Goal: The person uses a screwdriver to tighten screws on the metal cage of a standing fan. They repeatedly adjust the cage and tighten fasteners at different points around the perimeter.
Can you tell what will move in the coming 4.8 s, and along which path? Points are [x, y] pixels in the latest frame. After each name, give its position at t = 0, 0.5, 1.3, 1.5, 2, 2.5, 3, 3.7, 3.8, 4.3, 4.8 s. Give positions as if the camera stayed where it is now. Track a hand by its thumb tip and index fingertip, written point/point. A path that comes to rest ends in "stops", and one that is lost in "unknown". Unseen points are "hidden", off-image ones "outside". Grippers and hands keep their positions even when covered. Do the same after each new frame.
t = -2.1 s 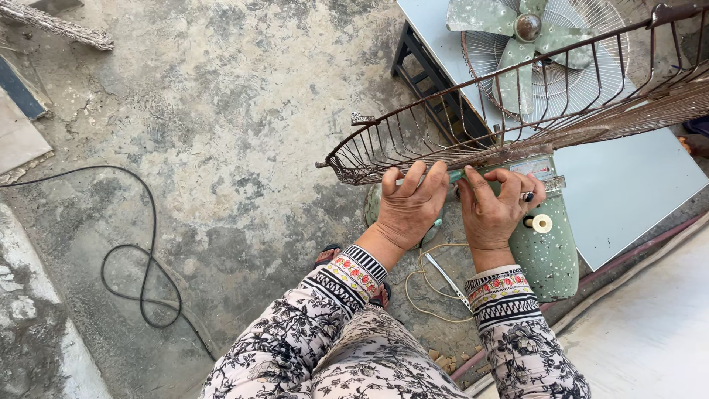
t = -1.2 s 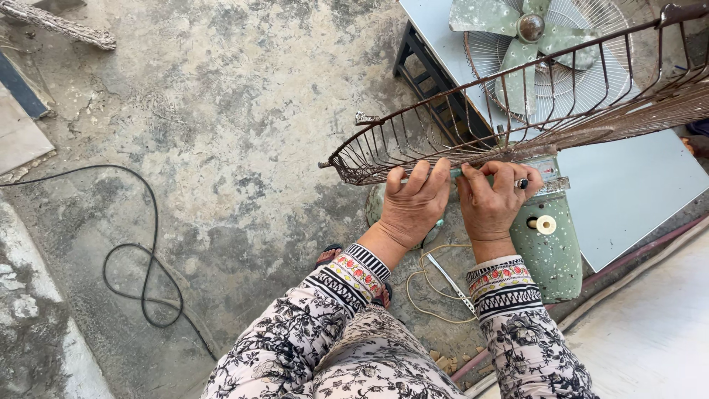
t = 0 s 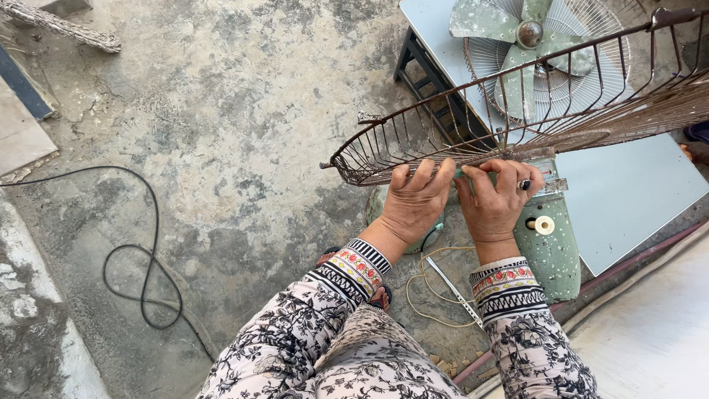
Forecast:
left hand: [439, 187]/[442, 175] [441, 189]/[445, 174] [445, 193]/[437, 177] [446, 194]/[437, 179] [449, 195]/[435, 184] [452, 196]/[436, 186] [442, 191]/[445, 175] [442, 192]/[444, 174] [442, 194]/[443, 175] [442, 190]/[442, 182] [446, 189]/[448, 178]
right hand: [458, 177]/[466, 172] [460, 177]/[467, 171] [464, 182]/[488, 168] [464, 182]/[484, 168] [459, 185]/[473, 169] [455, 183]/[463, 173] stops

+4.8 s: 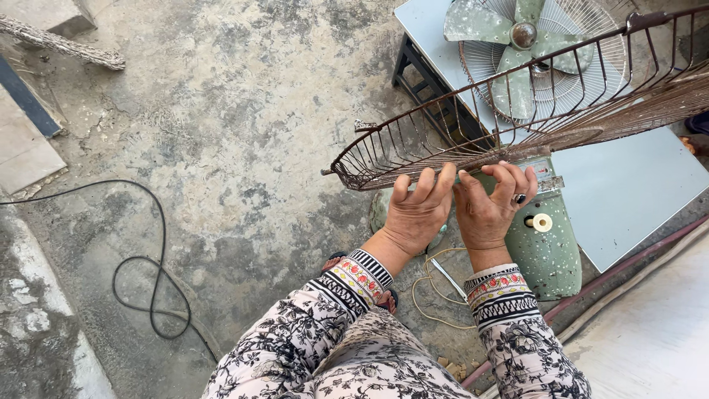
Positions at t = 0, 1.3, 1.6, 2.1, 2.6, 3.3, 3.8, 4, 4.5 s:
left hand: [442, 191]/[443, 180] [449, 186]/[467, 172] [451, 187]/[473, 175] [451, 184]/[476, 171] [449, 183]/[470, 167] [453, 184]/[469, 166] [449, 184]/[470, 163] [450, 182]/[465, 166] [451, 187]/[466, 172]

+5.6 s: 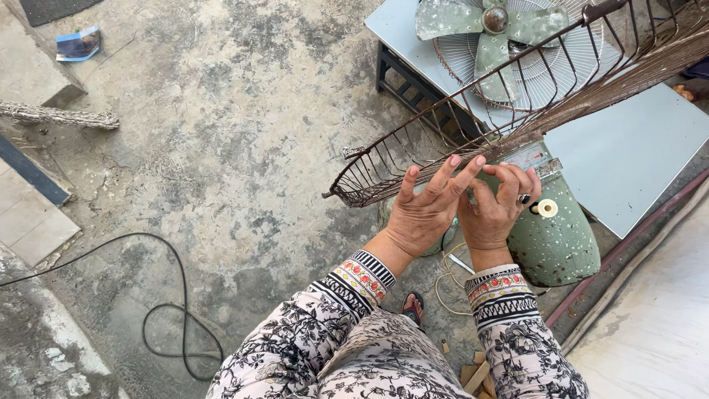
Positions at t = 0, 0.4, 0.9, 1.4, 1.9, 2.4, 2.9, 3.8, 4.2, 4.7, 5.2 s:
right hand: [459, 177]/[466, 186] [456, 178]/[467, 185] [458, 177]/[464, 180] [459, 179]/[465, 178] [452, 179]/[464, 183] [455, 181]/[465, 184] [456, 180]/[464, 185] [460, 178]/[462, 176] [460, 178]/[462, 177] [458, 179]/[464, 181] [459, 182]/[461, 172]

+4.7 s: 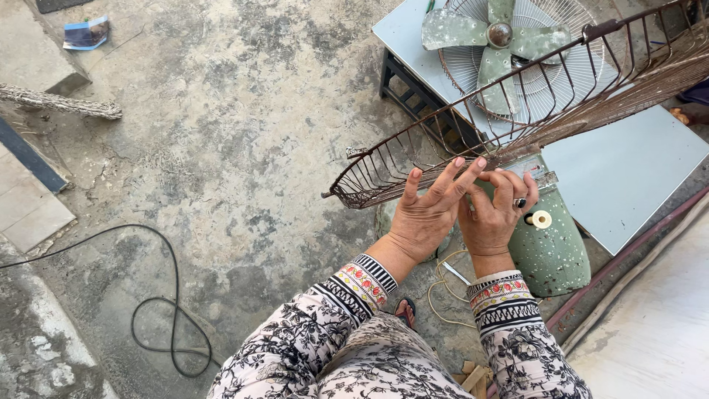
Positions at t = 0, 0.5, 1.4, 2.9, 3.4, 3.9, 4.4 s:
green standing fan with rusty wire cage: [498, 133] [500, 132] [510, 125] [510, 126] [511, 128] [519, 130] [526, 131]
left hand: [449, 192]/[465, 172] [452, 193]/[466, 170] [572, 172]/[569, 164] [607, 162]/[668, 134] [672, 107]/outside [628, 106]/outside [639, 85]/outside
right hand: [459, 185]/[466, 187] [461, 187]/[463, 178] [567, 173]/[575, 163] [566, 162]/[577, 151] [579, 159]/[583, 152] [577, 159]/[578, 149] [583, 156]/[584, 149]

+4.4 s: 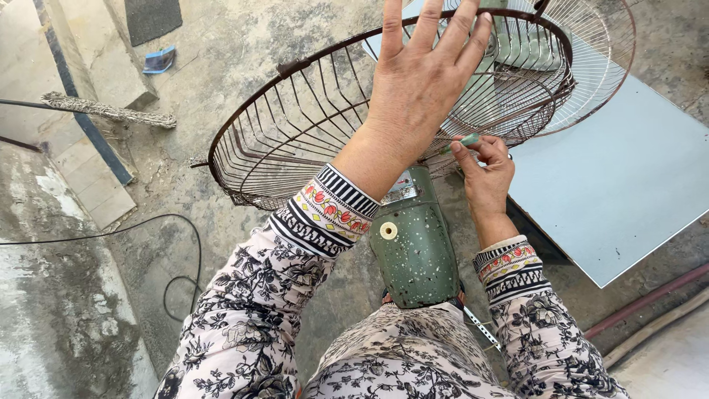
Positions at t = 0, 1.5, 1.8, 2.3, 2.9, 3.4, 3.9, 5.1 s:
left hand: [438, 70]/[483, 11] [457, 62]/[488, 17] [459, 61]/[488, 14] [455, 63]/[484, 17] [456, 63]/[488, 15] [460, 62]/[488, 15] stops
right hand: [451, 146]/[455, 139] [445, 146]/[477, 127] [455, 142]/[478, 130] [456, 144]/[480, 131] [459, 142]/[493, 131] [452, 145]/[473, 136] [466, 137]/[492, 135] [468, 142]/[488, 132]

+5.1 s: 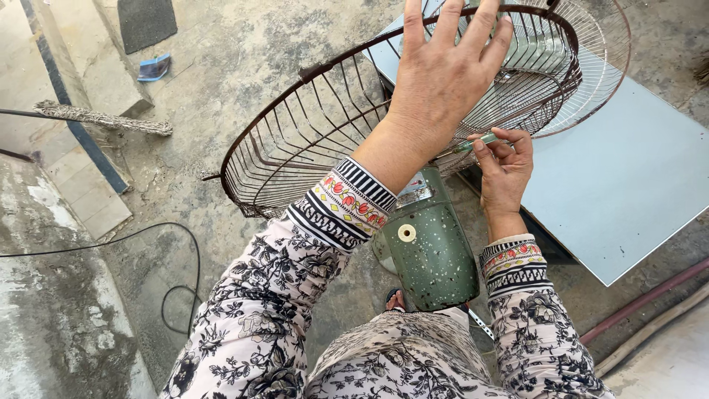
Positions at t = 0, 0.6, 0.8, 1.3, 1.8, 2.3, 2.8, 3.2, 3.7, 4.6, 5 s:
green-handled screwdriver: [479, 141] [476, 136] [477, 137] [472, 140] [474, 140] [461, 141] [474, 139] [477, 139] stops
left hand: [476, 59]/[500, 14] [472, 55]/[500, 11] [472, 59]/[500, 15] [469, 62]/[500, 16] [471, 61]/[505, 11] [471, 62]/[504, 16] [483, 48]/[537, 0] [488, 45]/[545, 22] [459, 33]/[523, 23] [461, 39]/[524, 30] [466, 40]/[525, 30]
right hand: [476, 141]/[496, 131] [472, 134]/[493, 128] [476, 137]/[495, 128] [465, 138]/[485, 128] [471, 140]/[507, 124] [453, 139]/[472, 133] [468, 136]/[494, 119] [470, 139]/[522, 115] [477, 137]/[532, 120] stops

